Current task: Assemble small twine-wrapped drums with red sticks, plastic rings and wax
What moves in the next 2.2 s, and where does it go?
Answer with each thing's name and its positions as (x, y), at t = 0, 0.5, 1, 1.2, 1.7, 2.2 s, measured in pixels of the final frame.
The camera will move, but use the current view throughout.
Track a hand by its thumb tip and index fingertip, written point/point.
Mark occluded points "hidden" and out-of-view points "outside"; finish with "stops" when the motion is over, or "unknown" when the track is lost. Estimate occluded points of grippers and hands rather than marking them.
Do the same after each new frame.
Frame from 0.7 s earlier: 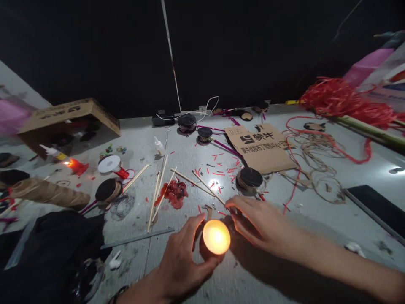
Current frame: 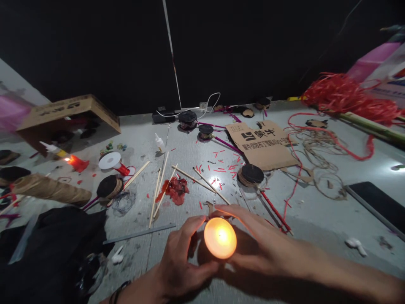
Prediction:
lit tealight candle: (220, 238) (223, 243) (212, 168) (211, 167) (212, 172) (210, 178)
left hand: (212, 255)/(203, 220) (216, 266)/(204, 226) (201, 260)/(194, 279) (202, 266)/(194, 287) (203, 262)/(197, 282) (204, 263)/(194, 283)
right hand: (232, 260)/(214, 210) (237, 259)/(219, 212) (214, 176)/(210, 154) (213, 175)/(209, 155) (214, 181)/(208, 159) (213, 186)/(207, 163)

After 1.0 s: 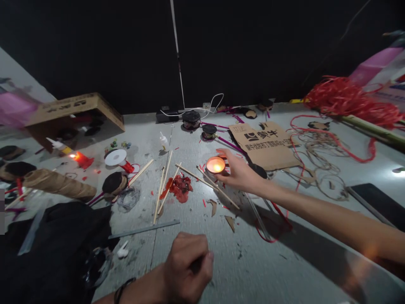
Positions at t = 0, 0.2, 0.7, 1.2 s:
lit tealight candle: (216, 166) (215, 165) (216, 171) (214, 176)
right hand: (218, 174)/(214, 153) (217, 174)/(213, 153) (218, 179)/(213, 158) (217, 184)/(211, 161)

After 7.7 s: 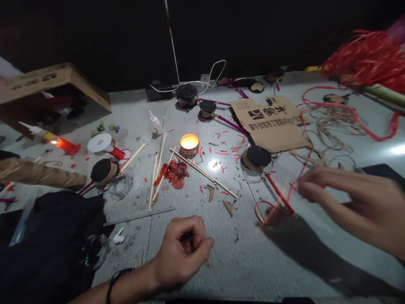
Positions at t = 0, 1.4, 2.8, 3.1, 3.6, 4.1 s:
twine-wrapped drum with red handle: (257, 159) (266, 149) (216, 183) (199, 179) (204, 178) (224, 176)
left hand: (211, 239)/(192, 250) (223, 237)/(212, 250) (240, 257)/(235, 258) (231, 246)/(233, 241) (239, 254)/(241, 261) (237, 263)/(255, 255)
right hand: (301, 189)/(302, 196) (277, 177)/(285, 193) (241, 236)/(248, 243) (222, 232)/(234, 241) (223, 227)/(233, 235) (244, 222)/(247, 231)

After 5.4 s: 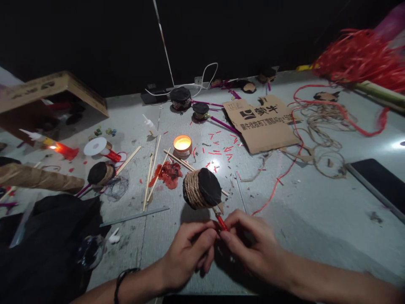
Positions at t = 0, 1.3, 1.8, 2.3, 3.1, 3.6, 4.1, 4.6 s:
twine-wrapped drum with red handle: (202, 189) (194, 182) (193, 174) (181, 170) (186, 170) (189, 170) (191, 171) (193, 176)
left hand: (214, 230)/(224, 241) (215, 222)/(219, 221) (211, 216)/(213, 224) (200, 204)/(203, 213) (204, 206)/(195, 221) (205, 207)/(196, 221) (204, 207)/(199, 222) (211, 216)/(202, 229)
right hand: (219, 232)/(225, 239) (210, 247)/(213, 254) (209, 258)/(212, 256) (212, 265)/(230, 280) (216, 247)/(220, 262) (215, 241)/(220, 259) (213, 248)/(227, 264) (212, 259)/(217, 264)

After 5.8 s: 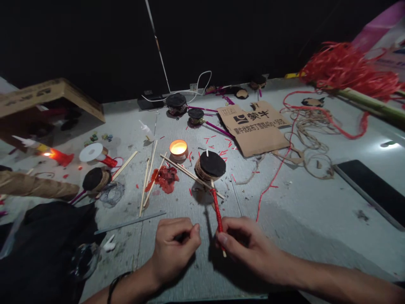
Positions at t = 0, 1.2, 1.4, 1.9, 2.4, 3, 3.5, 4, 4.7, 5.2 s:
twine-wrapped drum with red handle: (211, 167) (203, 181) (199, 180) (186, 169) (164, 170) (166, 172) (168, 171) (168, 170) (167, 169) (157, 168)
translucent hot glue stick: (237, 198) (237, 198) (237, 198) (235, 195) (244, 172) (234, 122) (237, 122) (246, 122) (227, 129) (196, 124)
left hand: (198, 225)/(185, 248) (220, 244)/(225, 247) (216, 239)/(223, 245) (202, 220)/(205, 229) (190, 208)/(197, 215) (193, 213)/(201, 215) (195, 212)/(201, 217) (194, 211)/(199, 216) (194, 210)/(200, 214) (186, 206)/(192, 211)
right hand: (214, 236)/(221, 252) (208, 267)/(216, 274) (208, 263)/(210, 269) (235, 203)/(244, 210) (242, 183)/(248, 189) (215, 146)/(218, 146) (224, 139)/(225, 138) (230, 126)/(224, 136) (219, 129)/(209, 137) (192, 117)/(195, 131)

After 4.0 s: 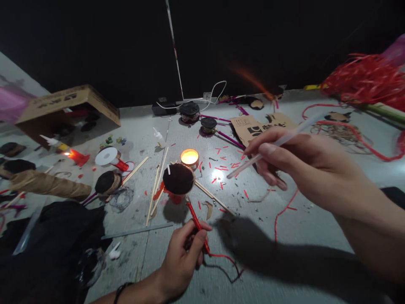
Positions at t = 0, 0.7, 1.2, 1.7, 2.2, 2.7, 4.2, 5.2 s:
twine-wrapped drum with red handle: (179, 180) (179, 179) (169, 177) (170, 176) (171, 175) stops
translucent hot glue stick: (275, 145) (250, 148) (213, 137) (209, 143) (209, 147) (208, 148) (209, 144) (209, 148)
left hand: (205, 229)/(209, 233) (206, 228)/(210, 231) (197, 223)/(202, 226) (199, 220)/(200, 227) stops
right hand: (257, 148)/(248, 157) (242, 148)/(228, 153) (211, 131)/(212, 144) (201, 142)/(202, 150) (200, 146)/(200, 154) (199, 146)/(200, 156) (200, 142)/(202, 151) (200, 150)/(198, 155)

